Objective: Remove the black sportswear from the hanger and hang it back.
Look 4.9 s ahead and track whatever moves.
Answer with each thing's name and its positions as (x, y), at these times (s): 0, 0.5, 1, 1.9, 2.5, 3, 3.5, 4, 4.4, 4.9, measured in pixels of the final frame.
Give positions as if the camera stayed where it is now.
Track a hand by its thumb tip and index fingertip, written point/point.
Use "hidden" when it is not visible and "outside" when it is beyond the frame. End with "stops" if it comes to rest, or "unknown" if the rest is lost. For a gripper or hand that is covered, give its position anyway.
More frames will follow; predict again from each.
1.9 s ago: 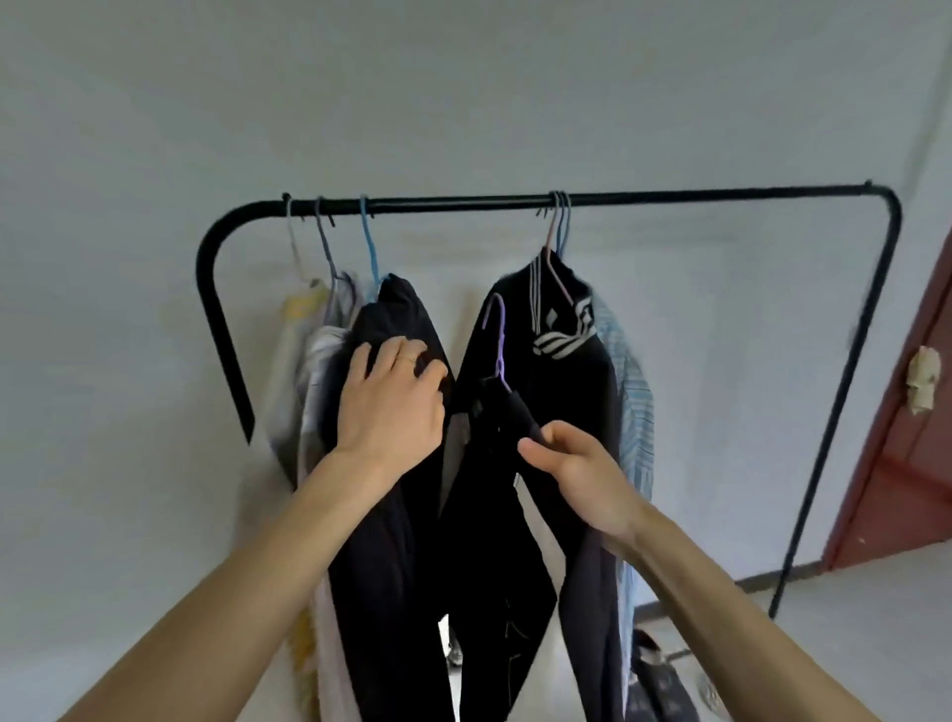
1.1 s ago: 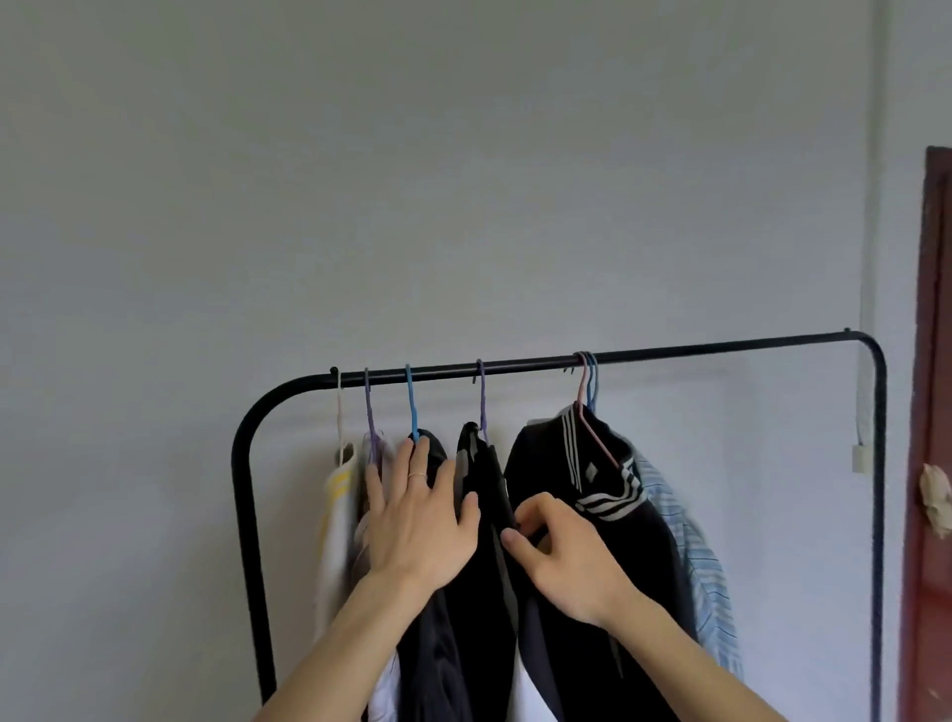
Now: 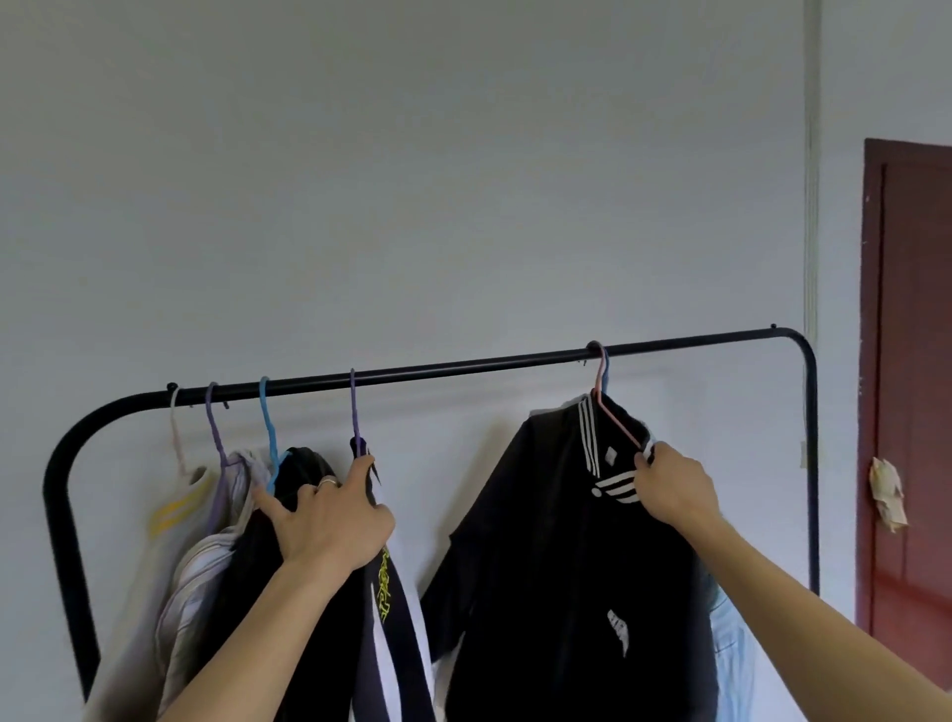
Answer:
black and white top with yellow lettering: (379, 610) outside outside outside outside outside outside outside (367, 642) (351, 605)
black sports jacket with striped collar: (588, 581) (730, 675) outside outside outside outside outside outside (506, 611) (424, 574)
left hand: (368, 503)/(365, 445) (581, 506)/(548, 444) outside outside outside outside outside (528, 622)/(535, 605) (380, 486)/(386, 444) (388, 500)/(366, 441)
right hand: (640, 452)/(647, 469) (726, 556)/(752, 588) outside outside outside outside outside outside (489, 480)/(505, 506) (420, 536)/(423, 527)

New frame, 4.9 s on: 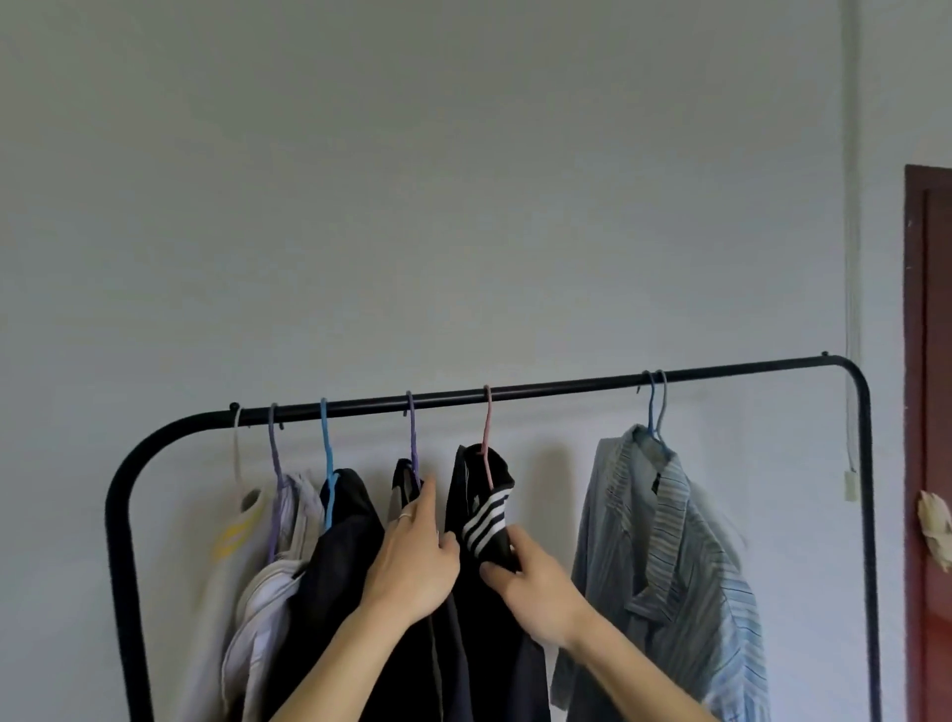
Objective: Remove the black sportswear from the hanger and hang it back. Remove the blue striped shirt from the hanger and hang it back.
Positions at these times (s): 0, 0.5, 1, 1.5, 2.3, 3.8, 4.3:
black and white top with yellow lettering: (419, 640) (488, 656) stops
black sports jacket with striped collar: (498, 610) (565, 672) (651, 687) outside stops
blue striped shirt: (669, 588) (669, 588) (776, 624) (848, 603) outside outside outside
left hand: (451, 528)/(427, 465) (546, 504)/(501, 457) (538, 545)/(513, 475) (669, 498)/(642, 438) outside outside outside
right hand: (487, 568)/(488, 558) (620, 513)/(634, 477) (752, 514)/(750, 530) (806, 438)/(826, 471) outside outside outside

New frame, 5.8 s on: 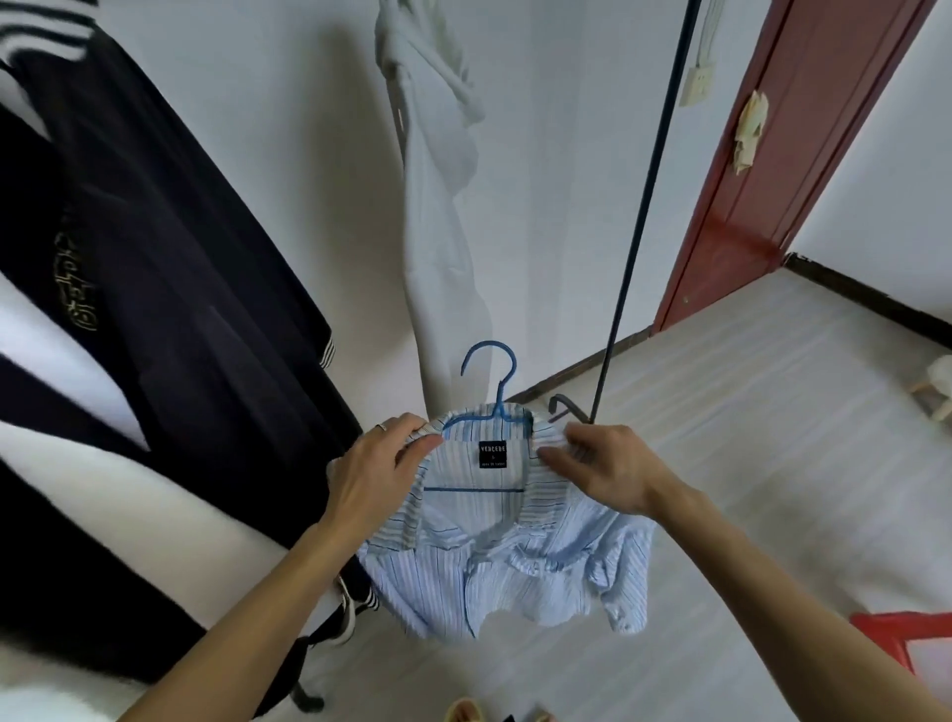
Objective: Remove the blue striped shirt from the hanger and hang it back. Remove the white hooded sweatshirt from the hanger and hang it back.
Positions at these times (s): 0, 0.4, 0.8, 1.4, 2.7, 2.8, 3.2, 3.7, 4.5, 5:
black sports jacket with striped collar: (186, 283) (186, 283) (149, 310) (81, 231) (326, 437) stops
blue striped shirt: (498, 536) (484, 492) (312, 224) (433, 239) stops
white hoodie with bear print: (434, 208) (434, 208) (434, 208) (434, 208) (493, 272) (523, 316) (666, 504) (703, 545) (637, 506) (650, 497)
left hand: (439, 435)/(421, 440) (379, 369)/(349, 316) (174, 97)/(147, 35) outside (373, 112)/(342, 17) (479, 144)/(461, 73) (667, 366)/(658, 394) (701, 405)/(698, 430) (657, 411)/(653, 423) (621, 387)/(624, 398)
right hand: (540, 447)/(577, 464) (461, 364)/(495, 398) (285, 30)/(305, 78) (205, 26)/(228, 39) (575, 164)/(598, 186) (628, 226)/(639, 240) (810, 408)/(788, 428) (819, 427)/(825, 465) (682, 452)/(669, 449) (722, 371)/(700, 365)

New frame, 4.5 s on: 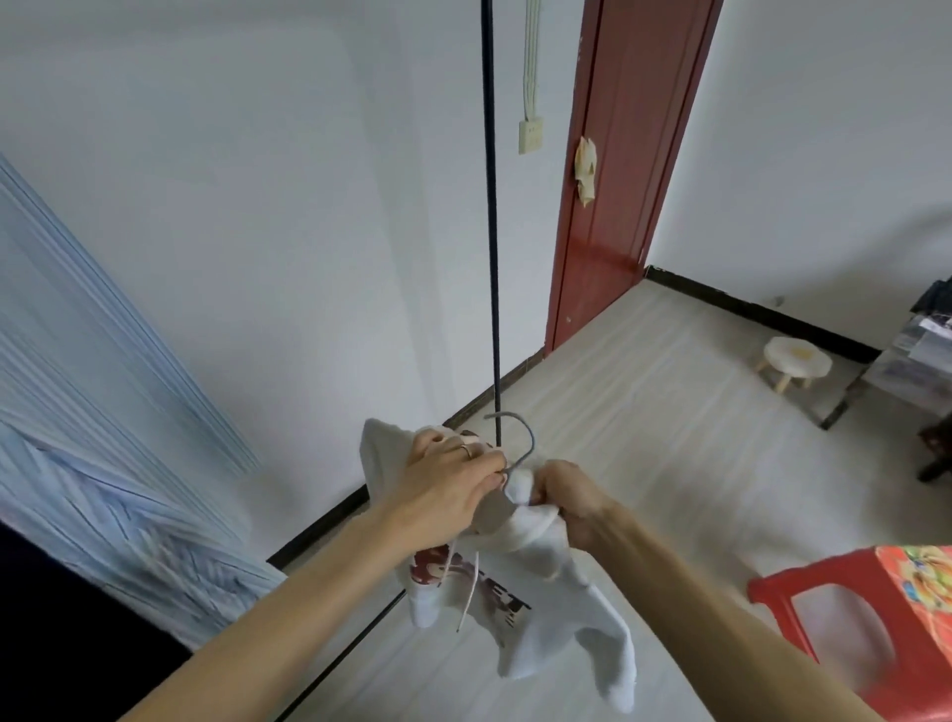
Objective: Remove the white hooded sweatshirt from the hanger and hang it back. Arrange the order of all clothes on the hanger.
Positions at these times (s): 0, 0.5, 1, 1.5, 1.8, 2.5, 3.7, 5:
blue striped shirt: (104, 432) (104, 432) (104, 432) (104, 432) (104, 432) (104, 432) outside outside
white hoodie with bear print: (498, 566) (505, 555) (450, 524) (441, 516) (446, 524) (403, 518) (208, 254) outside
left hand: (493, 468)/(494, 479) (455, 450)/(463, 459) (466, 403)/(461, 422) (442, 387)/(441, 409) (431, 401)/(421, 418) (371, 341)/(372, 360) outside unknown
right hand: (531, 500)/(518, 500) (551, 413)/(535, 408) (502, 438)/(530, 454) (513, 382)/(509, 442) (513, 401)/(508, 403) (476, 407)/(515, 434) outside/(176, 77) unknown

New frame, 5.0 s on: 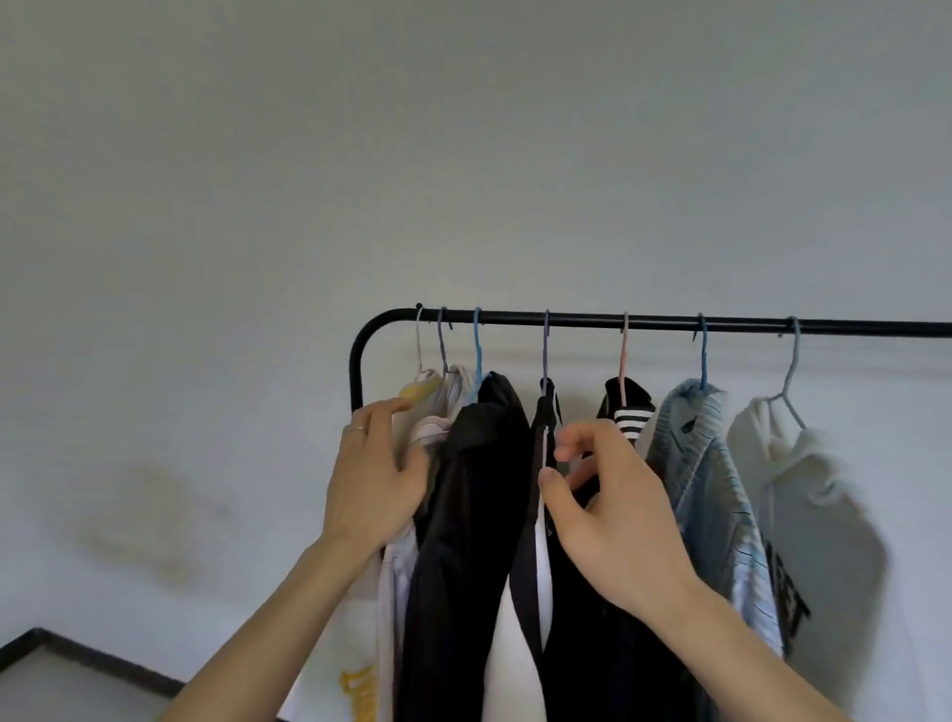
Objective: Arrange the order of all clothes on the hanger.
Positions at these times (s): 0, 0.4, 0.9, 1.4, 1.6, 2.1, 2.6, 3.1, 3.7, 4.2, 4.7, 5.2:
black and white top with yellow lettering: (533, 573) (533, 573) (533, 573) (533, 573) (533, 573) (533, 573) (533, 573) (533, 573) (533, 573) (533, 573) (610, 568) (670, 570)
white sweatshirt with yellow collar: (357, 625) (350, 546) (366, 533) (380, 538) (383, 541) (370, 550) (400, 490) stops
white shirt with thin pinkish stripes: (402, 573) (381, 527) (456, 524) (458, 532) (461, 537) (435, 535) (458, 533) (479, 539) (474, 546) (492, 504) stops
plain black jacket with blue hanger: (464, 551) (464, 551) (464, 551) (464, 551) (464, 551) (464, 551) (507, 542) (572, 549) (552, 557) (523, 538) (557, 544) (581, 569)
left hand: (415, 443)/(411, 400) (403, 432)/(400, 405) (388, 440)/(403, 386) (397, 447)/(416, 380) (403, 447)/(413, 378) (416, 431)/(408, 369) (478, 460)/(493, 419) (490, 454)/(513, 407) (489, 460)/(503, 401) (509, 425)/(500, 355) (592, 462)/(606, 429) (605, 466)/(611, 420)
right hand: (545, 473)/(556, 445) (399, 428)/(416, 407) (511, 460)/(510, 426) (484, 462)/(483, 432) (482, 457)/(488, 421) (464, 441)/(488, 409) (511, 463)/(518, 441) (615, 477)/(605, 421) (576, 471)/(571, 415) (560, 437)/(596, 394) (628, 468)/(604, 431) (695, 479)/(670, 438)

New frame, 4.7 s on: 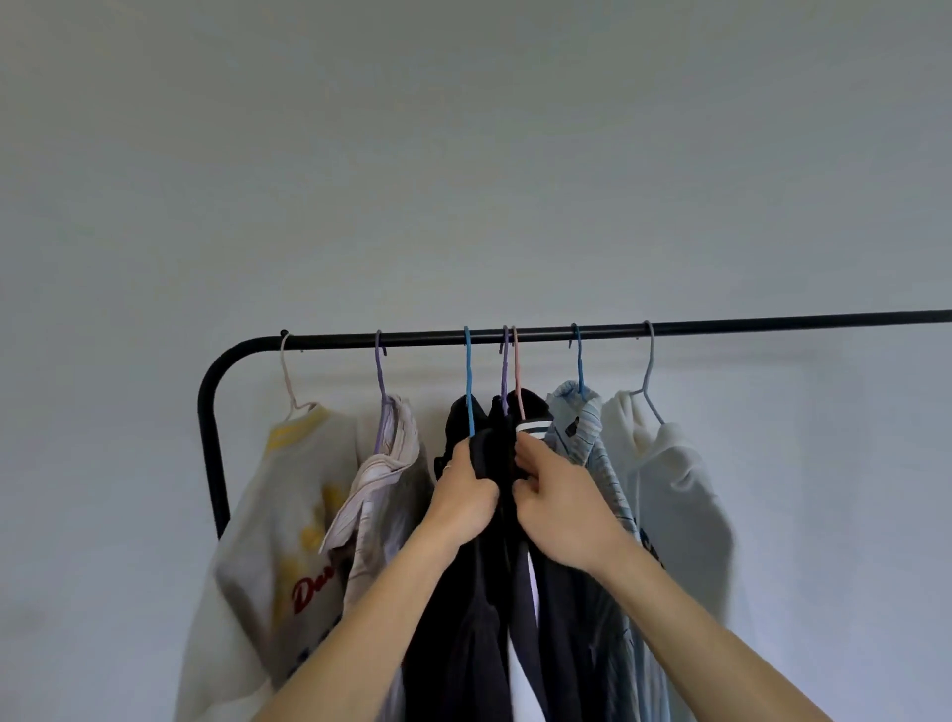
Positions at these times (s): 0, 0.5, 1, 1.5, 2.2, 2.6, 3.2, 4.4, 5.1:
black and white top with yellow lettering: (521, 595) (592, 581) (592, 589) (569, 584) (559, 585) (602, 589) (628, 580) (612, 594) (612, 594)
black sports jacket with striped collar: (562, 610) (562, 610) (562, 610) (562, 610) (639, 583) (654, 581) (724, 582) (673, 572) (712, 592)
blue striped shirt: (602, 499) (602, 499) (602, 499) (602, 499) (602, 499) (602, 499) (602, 499) (786, 553) (851, 574)
plain black jacket with blue hanger: (464, 581) (493, 601) (493, 607) (485, 597) (477, 533) stops
left hand: (492, 484)/(501, 446) (505, 486)/(505, 437) (504, 468)/(504, 440) (498, 498)/(494, 431) (605, 469)/(560, 403) (585, 468)/(583, 436) (591, 462)/(580, 418) (663, 439)/(645, 364) (692, 438)/(702, 409)
right hand: (528, 486)/(500, 451) (589, 484)/(562, 448) (584, 488)/(555, 444) (575, 490)/(562, 440) (644, 475)/(631, 444) (658, 486)/(633, 469) (706, 457)/(674, 433) (743, 443)/(734, 395) (858, 476)/(822, 441)

